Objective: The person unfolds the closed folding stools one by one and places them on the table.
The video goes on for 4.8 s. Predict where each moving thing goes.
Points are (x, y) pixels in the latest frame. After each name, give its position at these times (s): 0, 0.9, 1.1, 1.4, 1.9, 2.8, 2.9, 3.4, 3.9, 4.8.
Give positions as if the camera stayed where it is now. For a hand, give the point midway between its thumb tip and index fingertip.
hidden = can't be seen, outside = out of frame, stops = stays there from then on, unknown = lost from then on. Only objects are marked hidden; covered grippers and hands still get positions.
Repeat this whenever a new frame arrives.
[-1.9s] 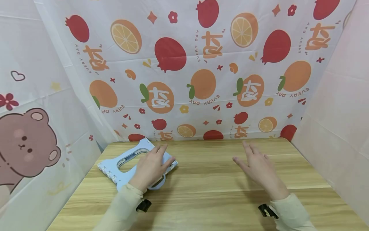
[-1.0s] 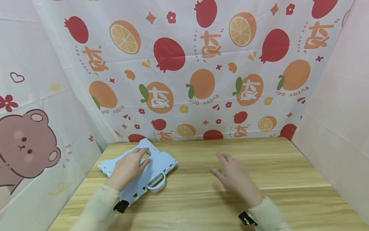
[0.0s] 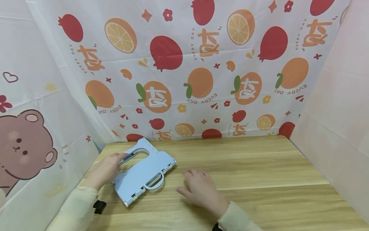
light blue folding stool: (139, 170) (139, 170) (139, 170) (139, 170) (140, 170) (154, 170) (157, 170) (167, 169) (177, 168) (192, 169)
left hand: (113, 163) (105, 167) (104, 169) (103, 173) (103, 175) (117, 177) (119, 176) (131, 176) (142, 178) (157, 180)
right hand: (170, 181) (149, 192) (146, 193) (143, 195) (146, 193) (163, 189) (166, 188) (179, 185) (190, 183) (208, 182)

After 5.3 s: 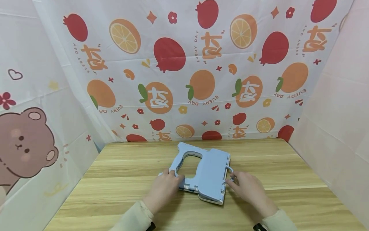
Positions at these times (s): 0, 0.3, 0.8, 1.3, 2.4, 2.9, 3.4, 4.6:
light blue folding stool: (202, 171) (207, 173) (210, 174) (209, 176) (212, 169) (216, 162) (215, 161) (210, 158)
left hand: (167, 183) (173, 183) (183, 188) (182, 194) (188, 191) (194, 187) (198, 185) (205, 181)
right hand: (218, 182) (224, 182) (223, 175) (223, 178) (228, 156) (229, 144) (221, 140) (208, 172)

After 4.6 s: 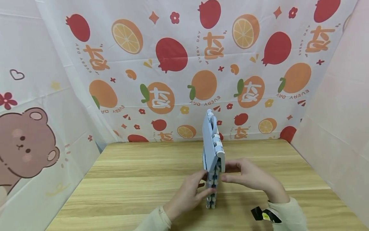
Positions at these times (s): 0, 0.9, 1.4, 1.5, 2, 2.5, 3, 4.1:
left hand: (206, 181) (202, 184) (196, 184) (195, 184) (190, 187) (185, 189) (183, 187) (173, 153)
right hand: (210, 173) (204, 180) (210, 180) (211, 180) (217, 181) (219, 180) (221, 180) (227, 153)

